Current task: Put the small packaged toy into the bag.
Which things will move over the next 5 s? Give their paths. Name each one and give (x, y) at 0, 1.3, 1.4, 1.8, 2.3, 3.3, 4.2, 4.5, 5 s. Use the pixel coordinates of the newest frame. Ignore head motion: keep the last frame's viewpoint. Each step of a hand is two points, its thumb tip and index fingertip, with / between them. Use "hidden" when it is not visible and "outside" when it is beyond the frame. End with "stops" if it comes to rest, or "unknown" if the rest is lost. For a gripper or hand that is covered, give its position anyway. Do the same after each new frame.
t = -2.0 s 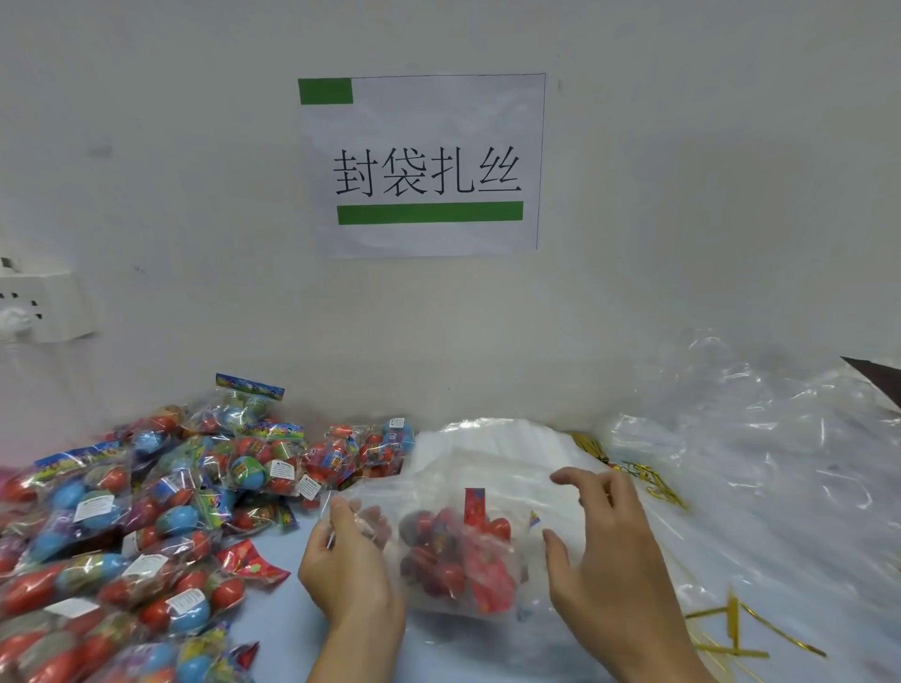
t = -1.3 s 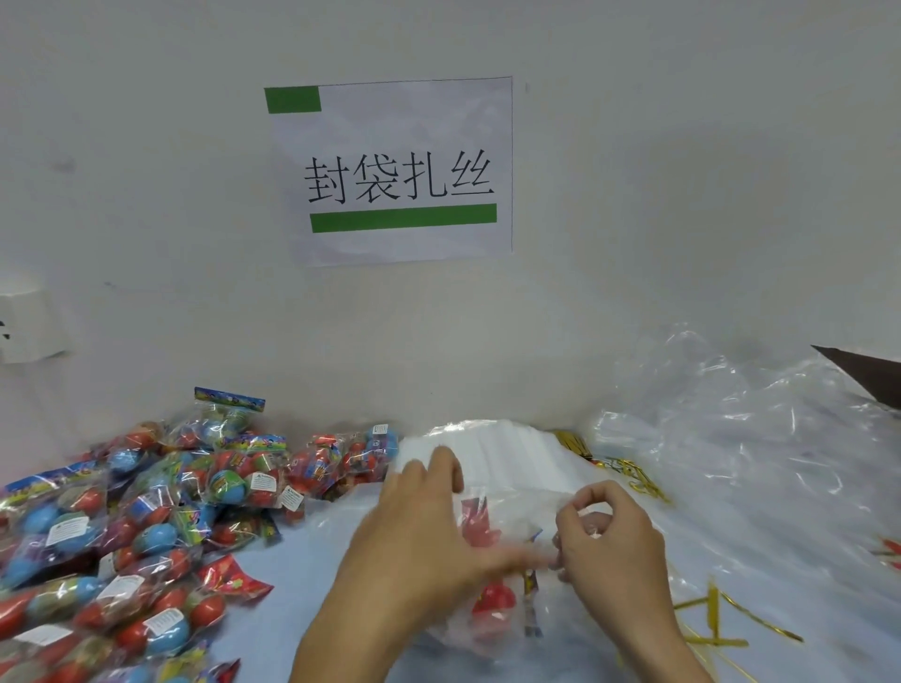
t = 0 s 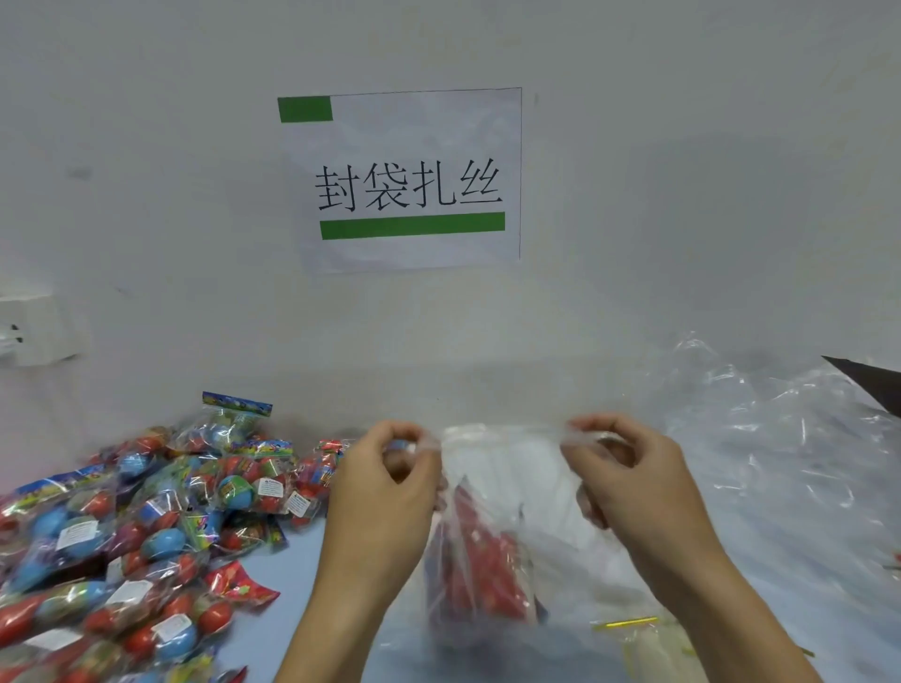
clear plastic bag with toy packets: (490, 546) (493, 538) (494, 539) (489, 558) (523, 593) (535, 612) (529, 585) (511, 582) (494, 548)
left hand: (431, 445)/(436, 445) (426, 470)/(441, 402) (423, 469)/(448, 409) (407, 464)/(446, 432) (446, 457)/(464, 422) (426, 570)/(436, 570) (435, 516)/(445, 502) (471, 504)/(468, 496) (416, 435)/(422, 432)
right hand: (565, 447)/(563, 432) (588, 442)/(552, 424) (583, 441)/(541, 435) (575, 427)/(537, 431) (569, 412)/(527, 416) (563, 570)/(564, 597) (594, 488)/(585, 501) (559, 481)/(548, 447) (563, 434)/(557, 394)

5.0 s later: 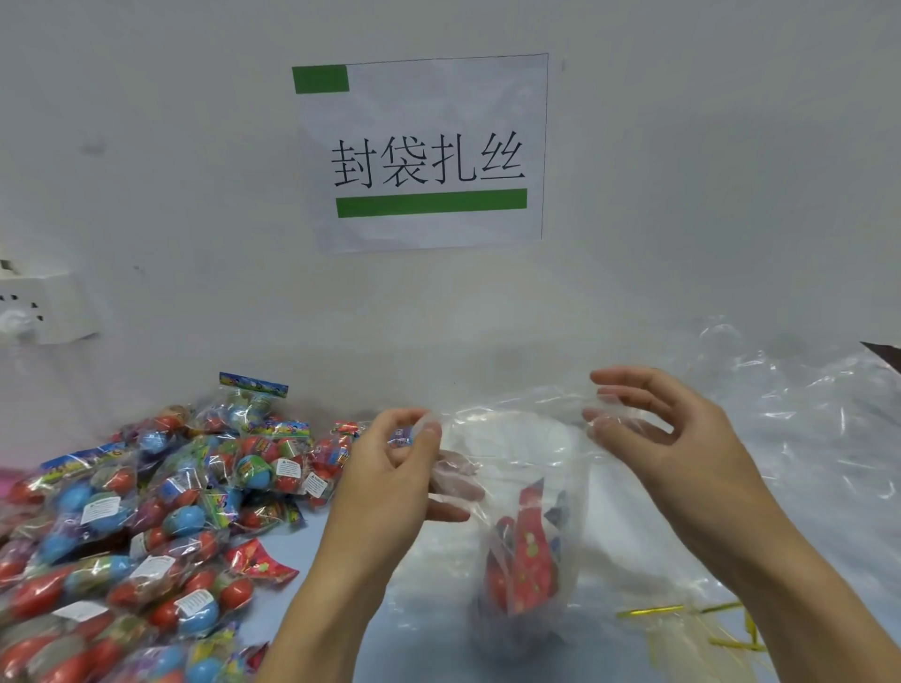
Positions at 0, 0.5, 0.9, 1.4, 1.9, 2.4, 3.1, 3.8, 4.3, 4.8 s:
clear plastic bag with toy packets: (518, 532) (526, 551) (545, 550) (522, 584) stops
toy egg packets with red headers: (384, 439) (384, 439) (384, 439) (384, 439) (384, 439) (393, 447) (406, 399) (359, 404) (408, 405) (443, 403)
toy egg packet with blue header: (338, 451) (338, 451) (338, 451) (338, 451) (338, 451) (336, 448) (479, 475) (523, 418) (585, 373) (528, 392)
left hand: (438, 417)/(444, 414) (444, 416)/(448, 424) (445, 464)/(456, 492) (400, 456)/(420, 471) (408, 479)/(408, 444) (357, 463)/(379, 422) (409, 414)/(405, 386) (375, 400)/(368, 383) (419, 405)/(426, 378) (455, 410)/(470, 390)
right hand: (592, 418)/(586, 376) (632, 415)/(609, 396) (633, 389)/(598, 369) (506, 433)/(474, 409) (515, 435)/(500, 459) (519, 416)/(501, 437) (524, 408)/(512, 418) (541, 432)/(557, 440) (579, 395)/(597, 380) (507, 420)/(521, 374)

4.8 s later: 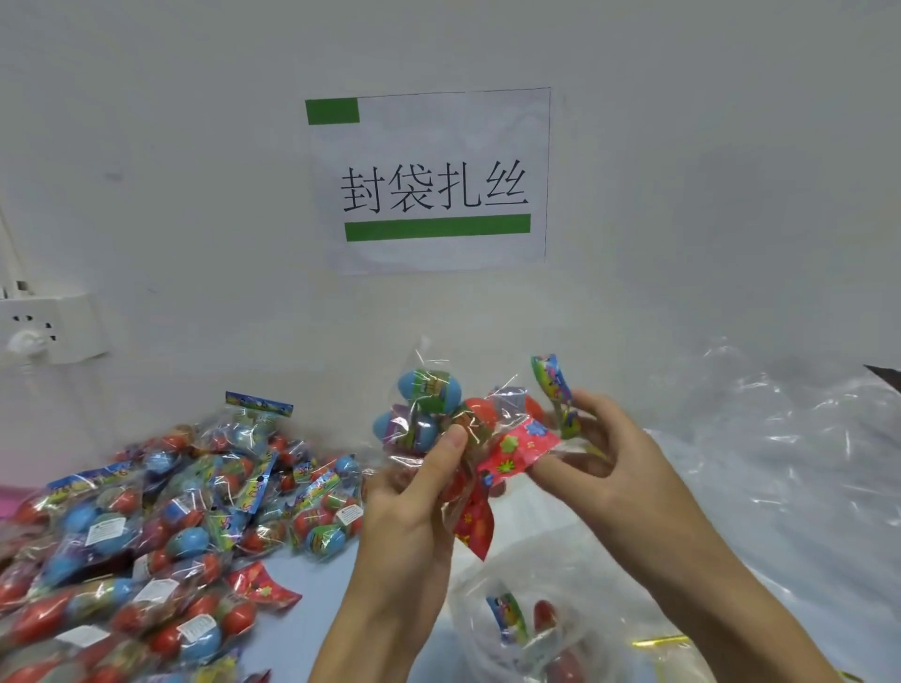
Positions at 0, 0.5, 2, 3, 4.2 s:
toy egg packets with red headers: (450, 430) (455, 438) (457, 419) (500, 452) (472, 456)
toy egg packet with blue header: (535, 420) (537, 452) (570, 442) (548, 466) (485, 486)
left hand: (462, 435)/(477, 414) (477, 441)/(484, 425) (440, 443)/(425, 418) (493, 477)/(458, 412) (453, 403)/(448, 389)
right hand: (513, 446)/(527, 399) (558, 428)/(566, 442) (594, 441)/(578, 445) (511, 438)/(523, 437) (496, 438)/(473, 416)

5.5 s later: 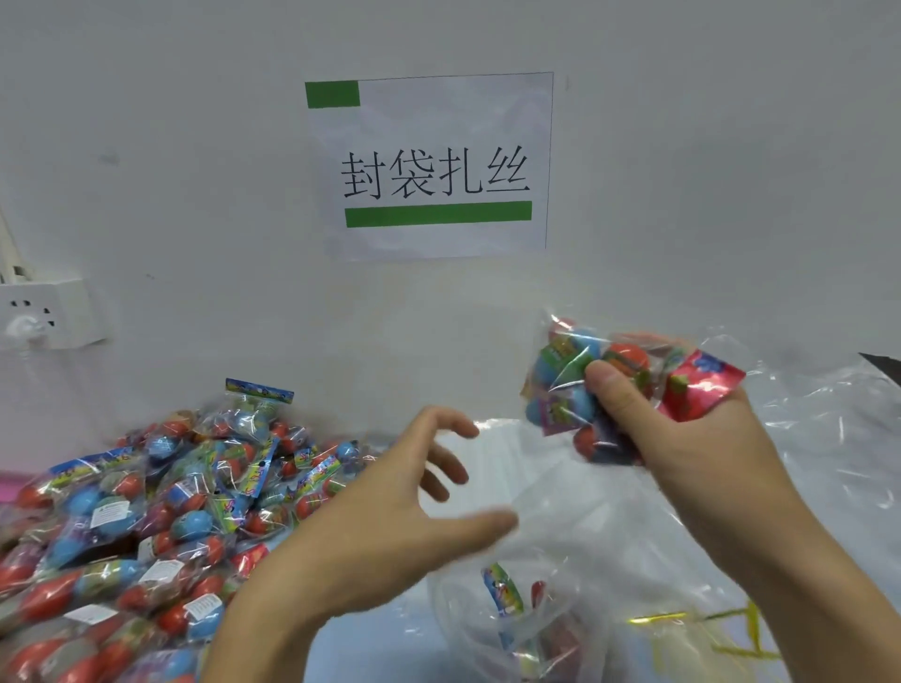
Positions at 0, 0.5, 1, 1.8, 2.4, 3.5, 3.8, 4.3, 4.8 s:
clear plastic bag with toy packets: (524, 613) (554, 624) (542, 638) (517, 649) (511, 618) (543, 609) (542, 617) (536, 641) (527, 638)
toy egg packets with red headers: (619, 387) (573, 433) (575, 501) (538, 516) (553, 547) (585, 590) (593, 619) hidden hidden
toy egg packet with blue header: (617, 415) (577, 455) (587, 526) (541, 539) (561, 573) (600, 605) hidden hidden hidden
left hand: (524, 513)/(492, 443) (457, 469)/(495, 486) (482, 509)/(524, 427) (506, 449)/(500, 388) (516, 450)/(524, 465) (547, 453)/(553, 470) (550, 460)/(562, 473) (573, 519)/(576, 525) (555, 524)/(560, 523)
right hand: (599, 373)/(591, 349) (537, 458)/(547, 374) (550, 534)/(548, 479) (501, 486)/(521, 504) (521, 496)/(563, 510) (545, 532)/(541, 454) (545, 525)/(525, 558) (548, 611)/(444, 624) (503, 600)/(508, 608)

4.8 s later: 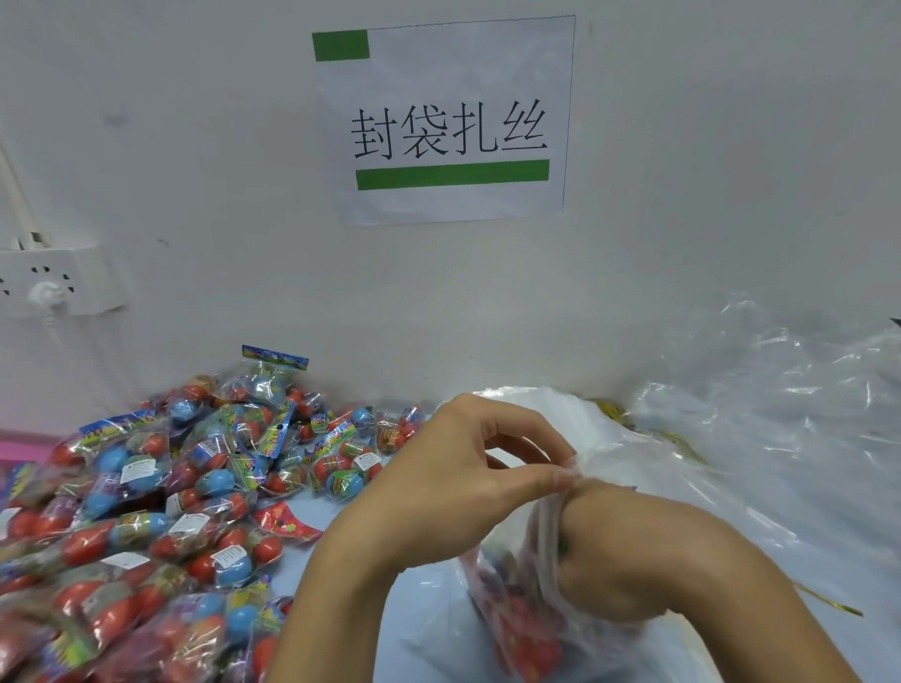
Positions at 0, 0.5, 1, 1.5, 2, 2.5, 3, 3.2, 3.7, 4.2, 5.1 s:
clear plastic bag with toy packets: (542, 584) (539, 587) (553, 551) (566, 543) (568, 547) (565, 554) (554, 531) (547, 523) (541, 526) (544, 543) (533, 527)
toy egg packets with red headers: hidden hidden (608, 579) (622, 578) (631, 579) (610, 592) (581, 565) (565, 554) (562, 563) (583, 574) (553, 539)
left hand: (571, 478)/(576, 477) (557, 486)/(563, 485) (500, 613)/(502, 515) (521, 529)/(505, 487) (483, 510)/(492, 505) (524, 515)/(503, 508) (494, 566)/(478, 482) (492, 559)/(472, 479) (504, 532)/(487, 481) (526, 584)/(525, 473) (495, 575)/(488, 457)
right hand: (517, 552)/(522, 561) (553, 559)/(536, 541) (565, 509)/(573, 525) (588, 506)/(570, 523) (587, 485)/(572, 517) (553, 507)/(567, 538) (594, 498)/(569, 516) (566, 487)/(560, 502) (553, 505)/(534, 508) (504, 473)/(521, 521) (638, 402)/(622, 413)

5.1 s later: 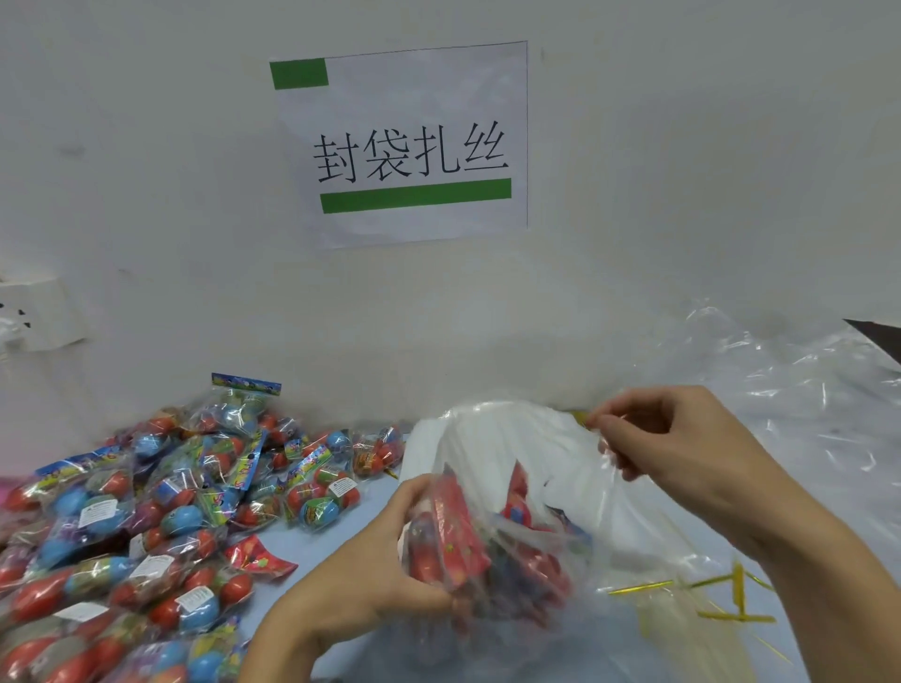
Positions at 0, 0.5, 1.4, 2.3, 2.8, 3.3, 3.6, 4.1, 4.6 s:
clear plastic bag with toy packets: (504, 549) (475, 540) (466, 551) (473, 512) (481, 508) (507, 528) (512, 548) (506, 576) (497, 592)
toy egg packets with red headers: (524, 560) (480, 568) (485, 562) (477, 533) (484, 536) (521, 574) (519, 581) (521, 582) (506, 575)
toy egg packet with blue header: (556, 563) (521, 575) hidden (524, 538) (531, 537) (566, 580) (564, 583) hidden hidden
left hand: (468, 601)/(460, 479) (428, 492)/(428, 473) (427, 486)/(426, 474) (406, 413)/(415, 418) (414, 428)/(424, 426) (429, 444)/(436, 399) (460, 478)/(479, 488) (442, 453)/(465, 428) (421, 473)/(484, 448)
right hand: (602, 416)/(587, 429) (592, 382)/(578, 370) (478, 556)/(467, 482) (511, 441)/(510, 450) (517, 440)/(520, 446) (546, 456)/(544, 382) (577, 357)/(545, 346) (529, 505)/(511, 522) (499, 557)/(471, 518)

